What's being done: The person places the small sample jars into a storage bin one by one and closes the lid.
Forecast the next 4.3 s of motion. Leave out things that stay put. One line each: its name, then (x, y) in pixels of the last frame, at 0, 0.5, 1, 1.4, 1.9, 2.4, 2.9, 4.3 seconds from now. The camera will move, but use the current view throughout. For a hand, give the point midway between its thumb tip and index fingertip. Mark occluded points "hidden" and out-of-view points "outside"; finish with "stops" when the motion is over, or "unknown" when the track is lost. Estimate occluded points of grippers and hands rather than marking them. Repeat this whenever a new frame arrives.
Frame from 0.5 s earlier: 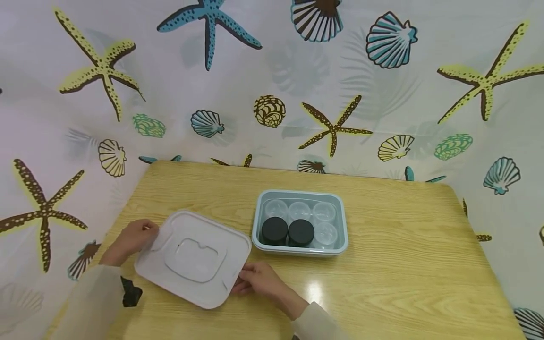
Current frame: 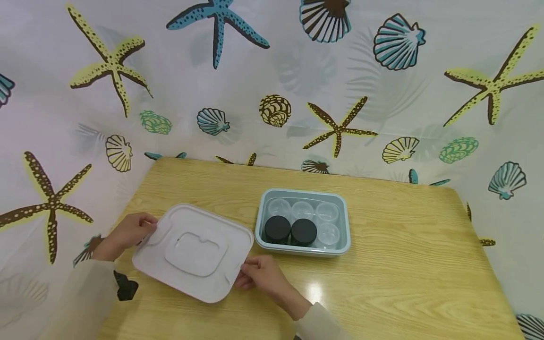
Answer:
white plastic bin lid: (194, 252) (215, 243) (243, 237) (268, 235) (286, 230) (290, 230) (292, 228) (299, 214)
left hand: (155, 219) (174, 213) (195, 214) (215, 217) (229, 216) (230, 212) stops
right hand: (227, 257) (253, 244) (281, 235) (304, 230) (320, 225) (324, 225) (327, 225) (331, 217)

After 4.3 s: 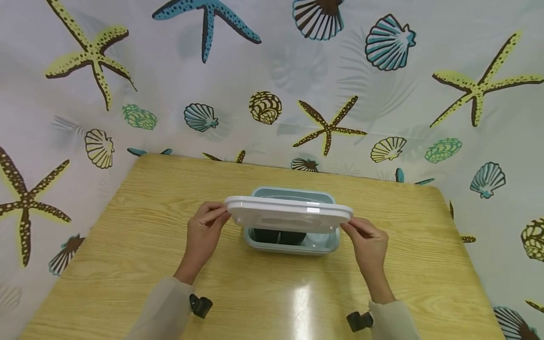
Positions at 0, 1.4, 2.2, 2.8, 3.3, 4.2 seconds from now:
left hand: (222, 207) (227, 200) (235, 203) stops

